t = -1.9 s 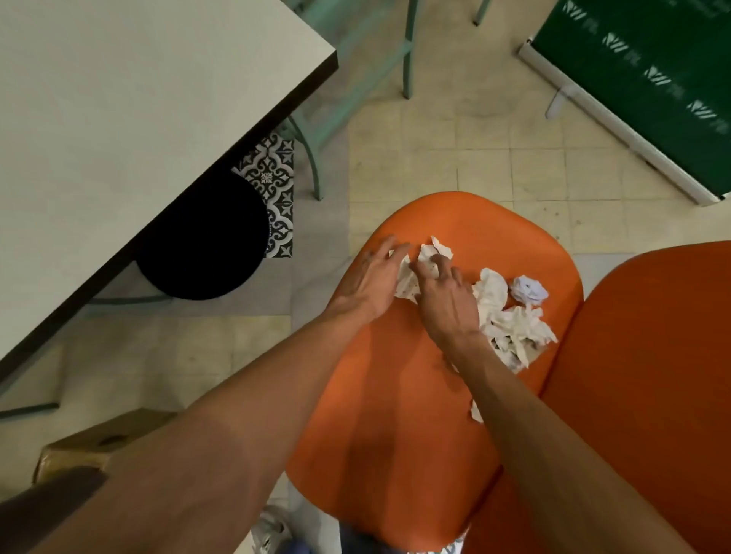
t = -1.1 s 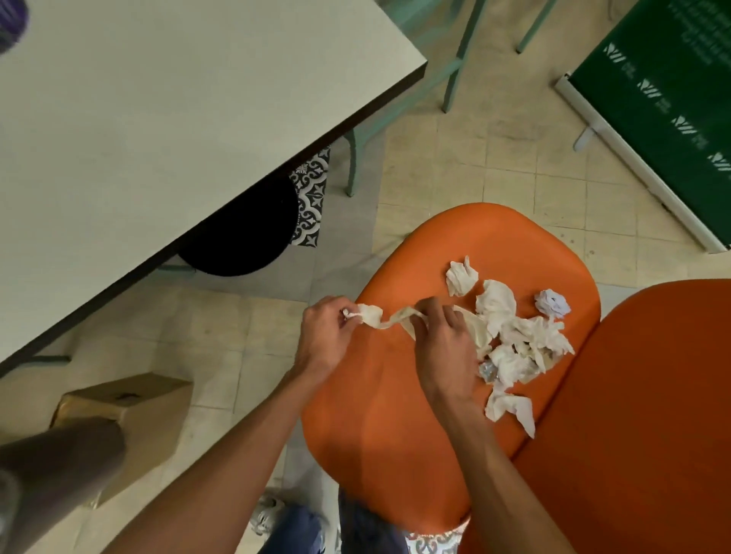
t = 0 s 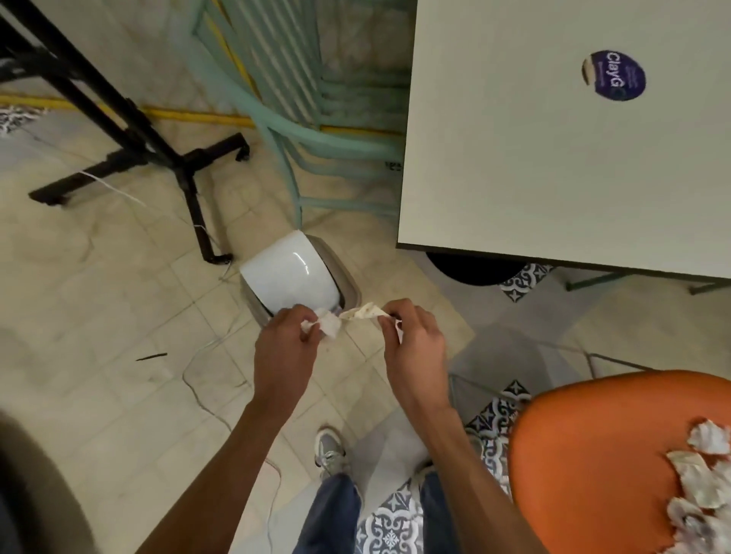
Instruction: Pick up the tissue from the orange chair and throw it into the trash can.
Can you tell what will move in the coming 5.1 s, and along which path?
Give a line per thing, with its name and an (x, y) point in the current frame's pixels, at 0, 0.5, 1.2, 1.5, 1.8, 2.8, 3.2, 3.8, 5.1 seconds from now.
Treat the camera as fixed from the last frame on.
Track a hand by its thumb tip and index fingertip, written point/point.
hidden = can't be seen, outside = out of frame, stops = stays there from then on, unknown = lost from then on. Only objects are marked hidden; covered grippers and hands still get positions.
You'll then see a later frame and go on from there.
twisted white tissue: (348, 316) (327, 306) hidden hidden hidden hidden hidden hidden hidden
folded cream tissue: (697, 476) (697, 476) (697, 476) (697, 476) (697, 476) (697, 476) (690, 483) (680, 493) (445, 422)
crumpled white tissue wad: outside outside outside outside outside outside outside (702, 481) (596, 442)
left hand: (318, 328)/(313, 323) (304, 325)/(312, 306) (282, 317)/(258, 261) (281, 325)/(259, 267) (284, 328)/(261, 273) (571, 384)/(570, 366) (706, 442)/(701, 435) (679, 468)/(690, 466) (435, 451)/(427, 434)
right hand: (387, 318)/(386, 315) (353, 311)/(352, 304) (311, 318)/(312, 311) (302, 310)/(304, 308) (301, 322)/(309, 325) (617, 400)/(608, 393) outside (726, 491)/(721, 477) (638, 448)/(649, 446)

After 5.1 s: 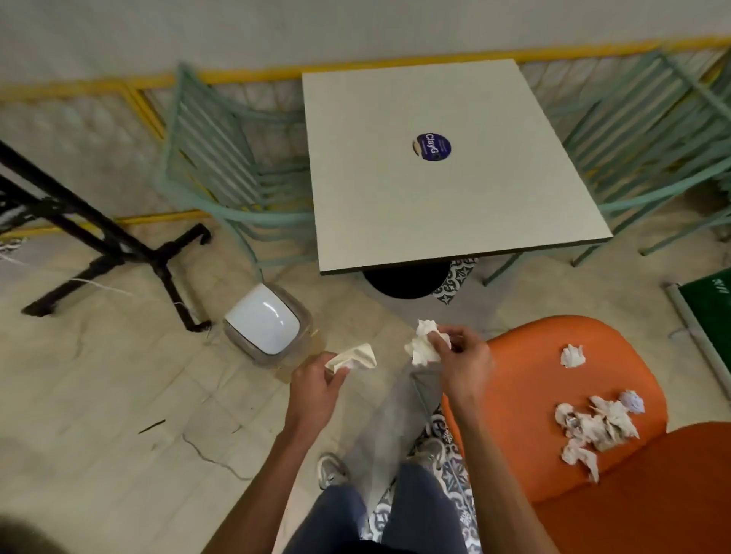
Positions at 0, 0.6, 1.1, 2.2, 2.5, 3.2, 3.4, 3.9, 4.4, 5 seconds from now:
folded cream tissue: (353, 359) (216, 364) (209, 340) (247, 322) (246, 321) hidden hidden hidden hidden hidden
crumpled white tissue wad: (425, 343) (287, 332) (277, 334) hidden hidden hidden hidden hidden hidden hidden
white trash can swing lid: (263, 320) (263, 320) (263, 320) (244, 303) (244, 304) (246, 304) (256, 308) (256, 310) (262, 319) (262, 319)
left hand: (346, 371)/(341, 364) (226, 381)/(222, 384) (215, 356)/(215, 359) (255, 332)/(241, 333) (253, 329)/(249, 332) (244, 332)/(228, 336) (248, 334)/(230, 336) (248, 338)/(231, 339) (251, 354)/(235, 346) (349, 377)/(344, 352)
right hand: (433, 335)/(438, 333) (283, 323)/(288, 317) (274, 323)/(274, 319) (268, 329)/(264, 319) (263, 337)/(260, 324) (274, 325)/(272, 323) (271, 331)/(273, 328) (262, 338)/(268, 341) (283, 342)/(283, 340) (392, 379)/(409, 360)

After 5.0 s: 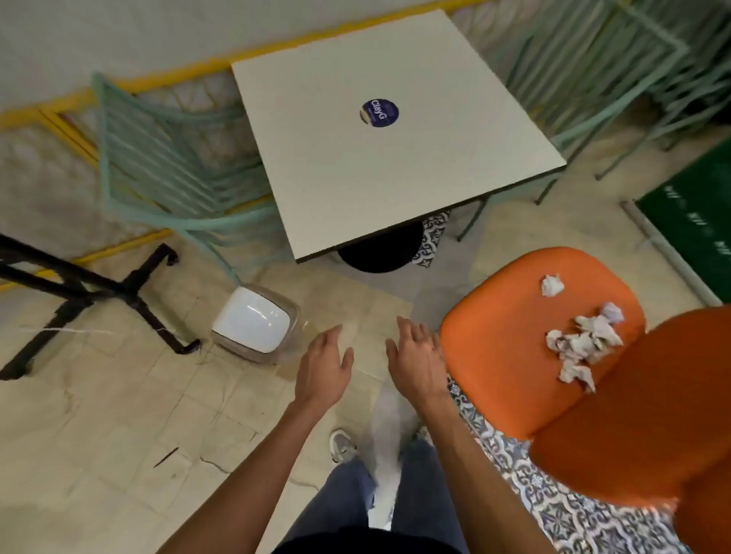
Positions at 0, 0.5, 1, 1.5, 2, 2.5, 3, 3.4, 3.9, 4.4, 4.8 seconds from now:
small crumpled white tissue: (552, 286) (552, 286) (552, 286) (555, 290) (542, 288) (531, 248) (423, 276) (301, 336) (224, 369) (235, 337) (243, 348)
bluish crumpled paper ball: (612, 313) (612, 313) (612, 313) (609, 308) (599, 294) (606, 242) (528, 226) (353, 299) (265, 318) (266, 304) (263, 317)
left hand: (350, 349)/(339, 327) (480, 330)/(474, 314) (559, 302)/(562, 291) (552, 290)/(570, 286) (544, 288)/(553, 278) (556, 251)/(544, 240) (428, 284)/(426, 260) (306, 348)/(295, 342) (222, 377)/(215, 375) (230, 336)/(235, 341) (240, 345)/(231, 347)
right hand: (391, 341)/(403, 321) (526, 348)/(533, 338) (599, 324)/(608, 317) (611, 308)/(611, 300) (598, 293)/(606, 280) (597, 240)/(613, 234) (513, 234)/(520, 213) (347, 307)/(354, 295) (263, 319)/(272, 313) (257, 304)/(267, 302) (260, 318)/(259, 314)

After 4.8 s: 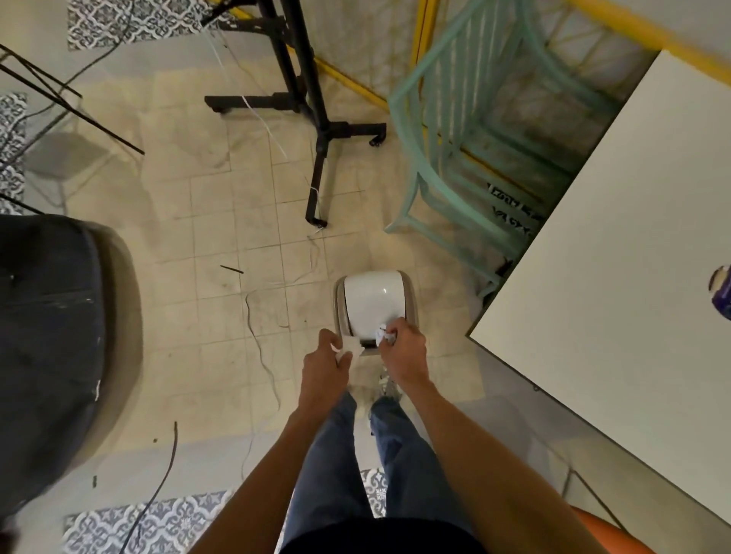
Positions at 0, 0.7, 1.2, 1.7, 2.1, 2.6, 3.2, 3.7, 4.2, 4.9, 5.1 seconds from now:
small crumpled white tissue: (346, 347) (376, 318) hidden hidden hidden hidden hidden hidden hidden hidden hidden
left hand: (346, 351)/(340, 346) (377, 335)/(373, 315) (358, 355)/(362, 325) (386, 429)/(410, 398) outside/(518, 552) outside outside outside outside outside outside
right hand: (383, 335)/(385, 329) (381, 328)/(378, 315) (385, 346)/(396, 325) (423, 469)/(455, 447) outside outside outside outside outside outside outside

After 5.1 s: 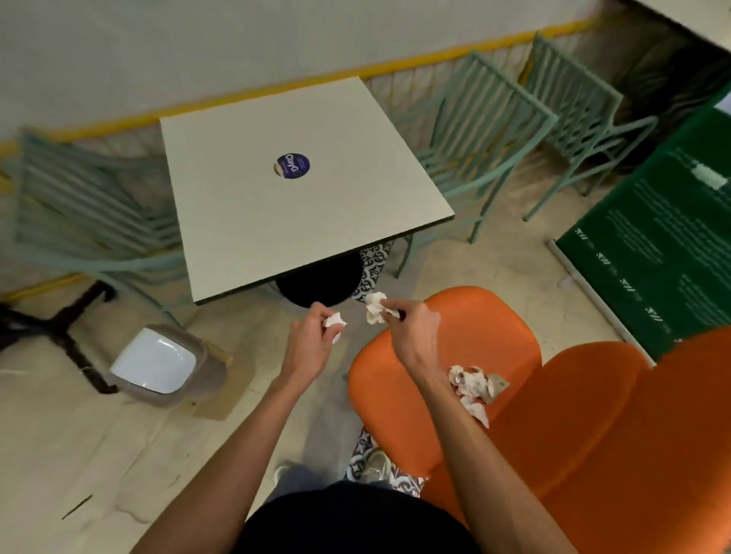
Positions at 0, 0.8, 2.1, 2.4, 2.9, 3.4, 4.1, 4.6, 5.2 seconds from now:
crumpled white tissue piece: (333, 323) (121, 403) hidden hidden hidden hidden hidden hidden hidden
crumpled white tissue piece: (377, 307) (171, 362) (158, 360) hidden hidden hidden hidden hidden hidden
left hand: (342, 325)/(335, 319) (112, 409)/(110, 397) (150, 367)/(155, 364) (164, 375)/(157, 371) (151, 378)/(137, 366) (162, 367)/(156, 347) (355, 357)/(360, 342) (441, 365)/(449, 357) (458, 373)/(465, 373)
right hand: (389, 315)/(384, 304) (188, 364)/(175, 358) (159, 351)/(157, 358) (137, 358)/(137, 359) (168, 357)/(156, 343) (197, 348)/(202, 326) (403, 365)/(412, 351) (484, 385)/(491, 379) (492, 387)/(494, 379)

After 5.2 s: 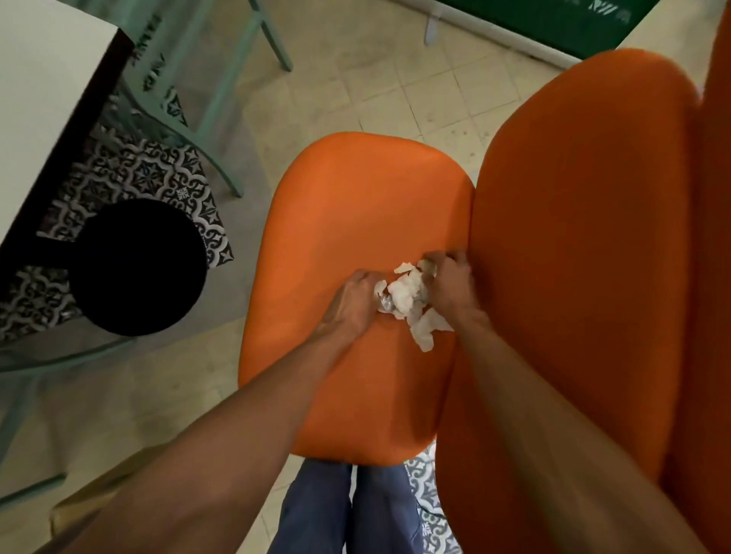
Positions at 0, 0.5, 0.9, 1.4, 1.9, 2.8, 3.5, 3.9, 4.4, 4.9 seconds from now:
thin white tissue strip: (380, 291) (376, 314) (351, 331) (253, 483) outside outside hidden hidden hidden hidden
white tissue with brown paper scrap: (420, 280) (422, 297) (415, 322) (292, 430) outside outside outside outside outside outside
loose white tissue: (403, 294) (402, 290) (386, 290) (382, 294) stops
left hand: (377, 298)/(386, 286) (352, 304)/(363, 313) (310, 332)/(327, 318) (144, 509)/(169, 492) outside outside outside outside outside outside
right hand: (432, 272)/(427, 256) (437, 291)/(437, 274) (436, 319)/(433, 305) (329, 433)/(319, 412) outside outside outside outside outside outside

